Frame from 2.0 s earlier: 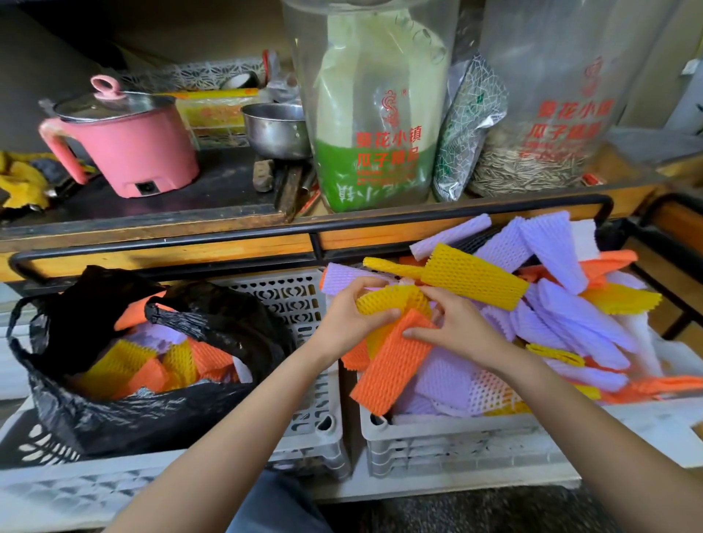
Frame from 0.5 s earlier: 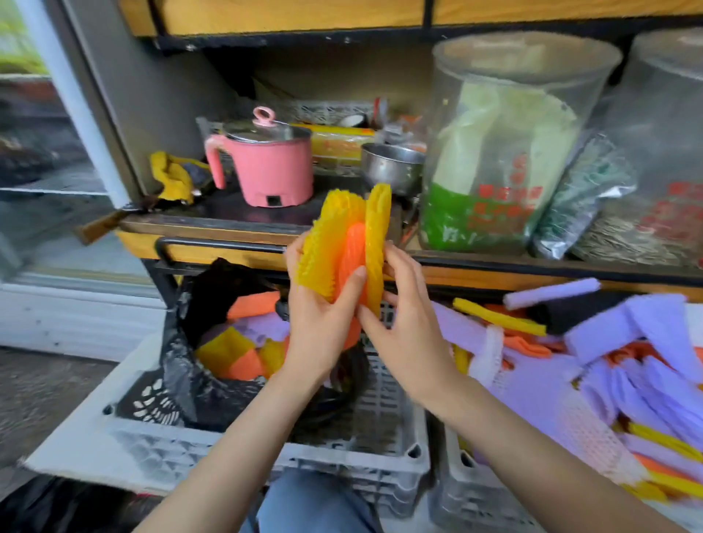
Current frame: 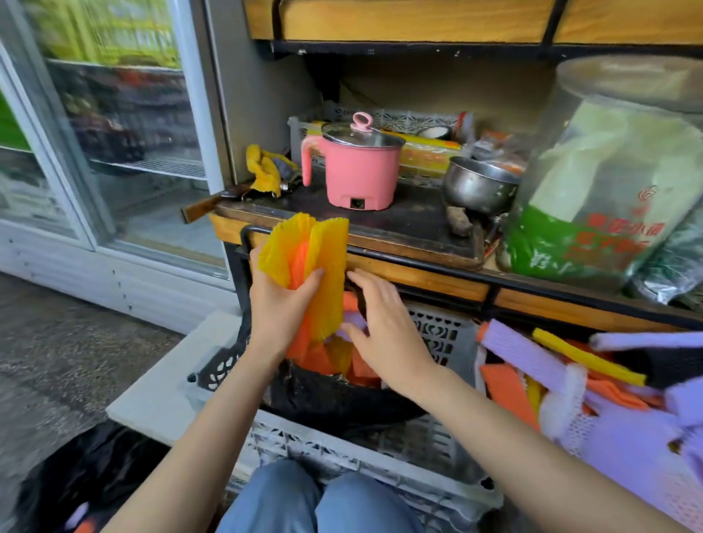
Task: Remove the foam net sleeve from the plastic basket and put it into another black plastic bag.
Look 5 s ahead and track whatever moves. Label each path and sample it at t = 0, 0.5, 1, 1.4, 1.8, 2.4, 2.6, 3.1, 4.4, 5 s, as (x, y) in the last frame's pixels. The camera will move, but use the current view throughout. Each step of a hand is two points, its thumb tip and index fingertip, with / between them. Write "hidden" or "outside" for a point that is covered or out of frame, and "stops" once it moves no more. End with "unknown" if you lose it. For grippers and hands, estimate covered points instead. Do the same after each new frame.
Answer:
black plastic bag: (330, 379) (350, 361) (360, 361) stops
bunch of yellow and orange foam sleeves: (308, 280) (381, 307) (365, 351) (375, 362) stops
bunch of orange, purple and white foam sleeves: (615, 451) (615, 451) (615, 451) (615, 451) (618, 463) (654, 479) (625, 424) (621, 440) (618, 400) (559, 383)
pair of white and purple foam sleeves: hidden hidden hidden hidden hidden hidden hidden hidden (699, 438) (626, 415)
left hand: (325, 262)/(291, 247) (388, 310)/(369, 274) (418, 369)/(409, 365) (483, 321)/(486, 311) (540, 439)/(529, 391) (542, 363)/(535, 377) (571, 350)/(564, 369) (627, 421)/(608, 406) (630, 410)/(572, 379) (550, 382)/(521, 350)
right hand: (345, 320)/(354, 269) (450, 280)/(465, 296) (453, 286)/(460, 294) (550, 354)/(554, 329) (594, 464)/(631, 423) (666, 453)/(672, 436) (646, 417)/(657, 404) (645, 406)/(657, 394) (598, 459)/(611, 413) (634, 447)/(649, 414)

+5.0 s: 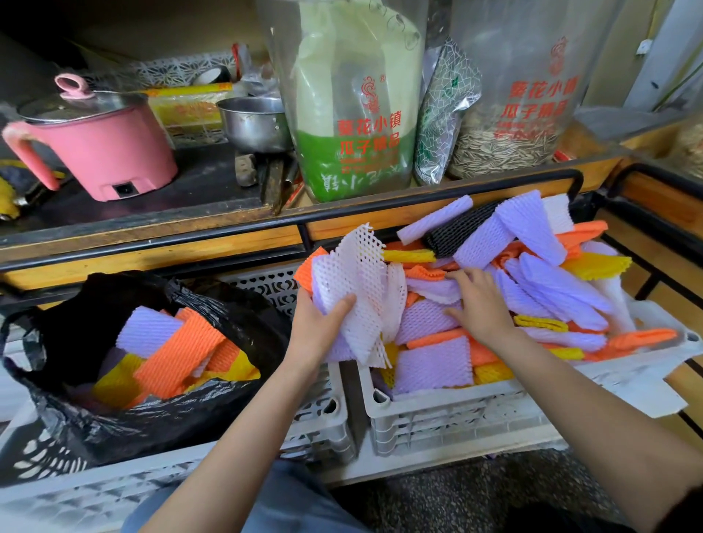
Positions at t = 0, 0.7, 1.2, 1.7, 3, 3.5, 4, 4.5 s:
black plastic bag: (148, 368) (148, 368) (148, 368) (148, 368) (193, 374) (180, 356) (170, 365) (161, 360)
bunch of orange, purple and white foam sleeves: (351, 295) (304, 249) outside outside (118, 314) (101, 365) (82, 364) (93, 379)
pair of white and purple foam sleeves: (434, 288) (364, 196) outside (125, 280) hidden hidden hidden hidden
left hand: (351, 295)/(328, 276) (326, 240)/(290, 225) (25, 268)/outside outside (84, 354)/(28, 328) outside outside outside
right hand: (447, 309)/(451, 279) (372, 222)/(400, 204) (78, 273)/(83, 236) (160, 295)/(166, 279) (127, 311)/(150, 260) (115, 357)/(100, 316) (95, 385)/(75, 358) (87, 404)/(91, 391)

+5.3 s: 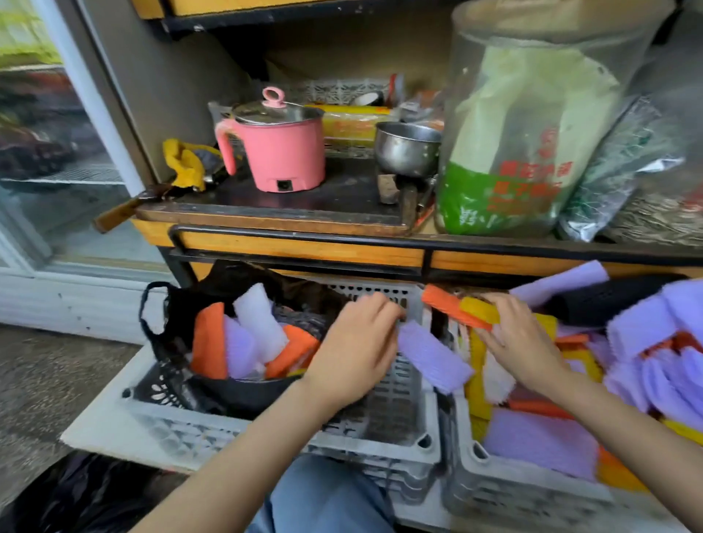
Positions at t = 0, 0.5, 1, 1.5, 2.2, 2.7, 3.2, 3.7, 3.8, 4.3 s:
bunch of purple, white and yellow foam sleeves: (434, 356) (430, 355) (497, 310) (476, 308) (453, 303) (442, 292) (421, 313) (405, 325) (400, 329) (396, 312)
pair of purple and orange foam sleeves: (558, 282) (558, 282) (558, 282) (558, 282) (558, 282) (558, 282) (529, 317) (461, 301) (457, 302) (470, 289)
left hand: (393, 331)/(399, 319) (441, 379)/(442, 342) (432, 318)/(425, 323) (459, 296)/(457, 290) (443, 291)/(444, 290) (468, 307)/(456, 296) (430, 309)/(411, 296) (412, 321)/(391, 312) (408, 323)/(387, 315) (406, 308)/(383, 298)
right hand: (478, 333)/(484, 304) (508, 353)/(511, 328) (547, 299)/(564, 289) (488, 322)/(505, 306) (445, 348)/(461, 295) (451, 337)/(458, 295) (553, 324)/(544, 313) (453, 325)/(455, 307) (443, 334)/(454, 306) (465, 313)/(476, 289)

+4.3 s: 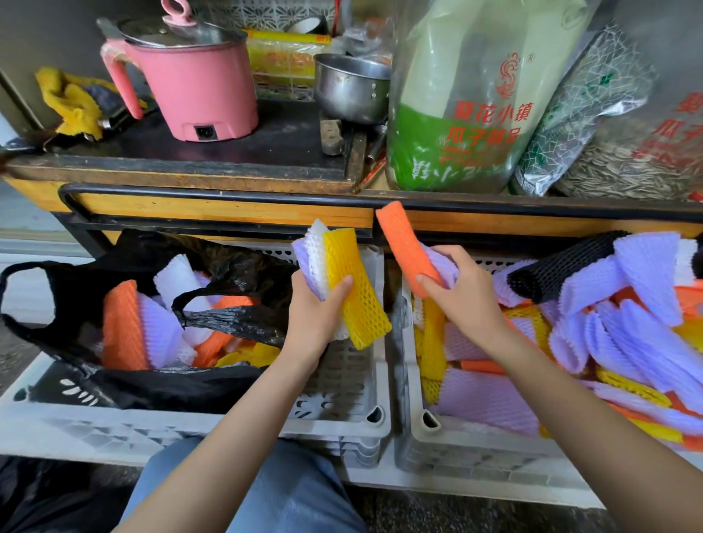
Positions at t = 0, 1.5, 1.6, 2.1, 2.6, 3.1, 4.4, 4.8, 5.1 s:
black plastic bag: (165, 324) (204, 339) (209, 337) (214, 331) (232, 331) (220, 334) stops
bunch of purple, white and yellow foam sleeves: (341, 280) (140, 296) (147, 299) (217, 301) (299, 301) (268, 327) stops
pair of purple and orange foam sleeves: (417, 253) (212, 325) (212, 325) hidden hidden hidden hidden hidden hidden
bunch of yellow, orange, black and purple foam sleeves: hidden hidden hidden hidden hidden (469, 313) (535, 308) (486, 287) (490, 294)
left hand: (350, 276)/(325, 266) (165, 300)/(132, 258) (164, 302)/(132, 258) (224, 304)/(211, 262) (292, 291)/(279, 277) (372, 255)/(380, 237) (455, 299)/(459, 283) (469, 261)/(455, 252) (503, 307)/(496, 271)
right hand: (415, 277)/(426, 250) (225, 362)/(230, 339) (241, 330)/(246, 325) (275, 242)/(272, 237) (318, 231)/(318, 219) (467, 313)/(476, 279) (566, 329)/(572, 303) (490, 310)/(499, 287) (476, 312)/(473, 297)

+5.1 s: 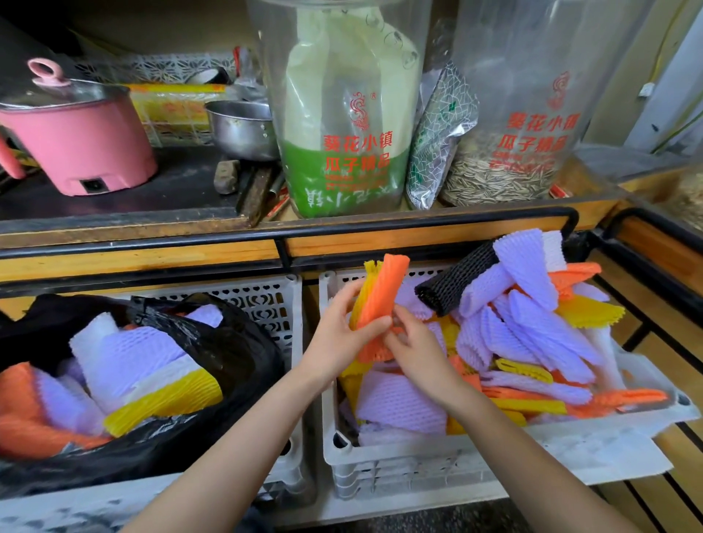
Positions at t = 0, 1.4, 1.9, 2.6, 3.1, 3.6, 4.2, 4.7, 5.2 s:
black plastic bag: (132, 393) (132, 393) (132, 393) (140, 387) (154, 386) (172, 384) (177, 377) (180, 371) (148, 375)
bunch of yellow, orange, black and purple foam sleeves: (377, 306) (284, 246) outside (120, 358) (169, 319) (122, 360) (135, 345) (146, 325) (106, 351)
left hand: (389, 316)/(380, 283) (295, 258)/(265, 235) outside (128, 363)/(121, 318) (154, 335)/(146, 303) (106, 347)/(108, 325) (155, 372)/(168, 325) (157, 336)/(164, 307) (224, 253)/(239, 238)
right hand: (372, 324)/(365, 311) (300, 243)/(298, 226) (20, 267)/(5, 250) (184, 253)/(187, 261) (186, 239)/(191, 251) (223, 246)/(233, 263) (216, 226)/(215, 235) (223, 256)/(217, 256) (369, 309)/(365, 292)

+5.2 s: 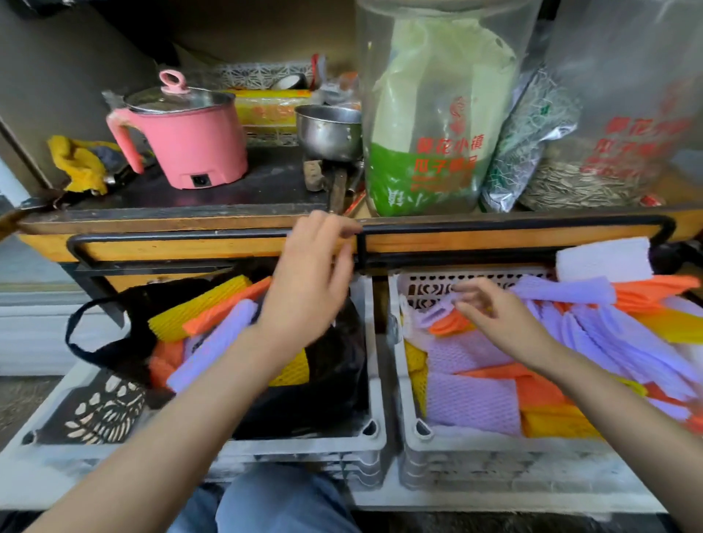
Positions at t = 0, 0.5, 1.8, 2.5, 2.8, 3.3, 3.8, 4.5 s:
bunch of purple and orange foam sleeves: (472, 403) (479, 404) (430, 313) (449, 307) (467, 308) (506, 310) (502, 306) (295, 233)
bunch of purple foam sleeves: (615, 343) (615, 343) (615, 343) (615, 343) (615, 343) (612, 340) (598, 282) (368, 215)
left hand: (347, 243)/(356, 230) (459, 341)/(450, 308) (433, 328)/(420, 315) (439, 320)/(429, 310) (474, 321)/(453, 304) (508, 320)/(485, 299) (505, 317)/(479, 297) (328, 271)/(280, 242)
right hand: (454, 306)/(450, 290) (490, 400)/(485, 375) (468, 367)/(466, 326) (477, 322)/(485, 297) (485, 353)/(483, 319) (626, 368)/(647, 341) (608, 305)/(641, 293) (334, 265)/(379, 221)

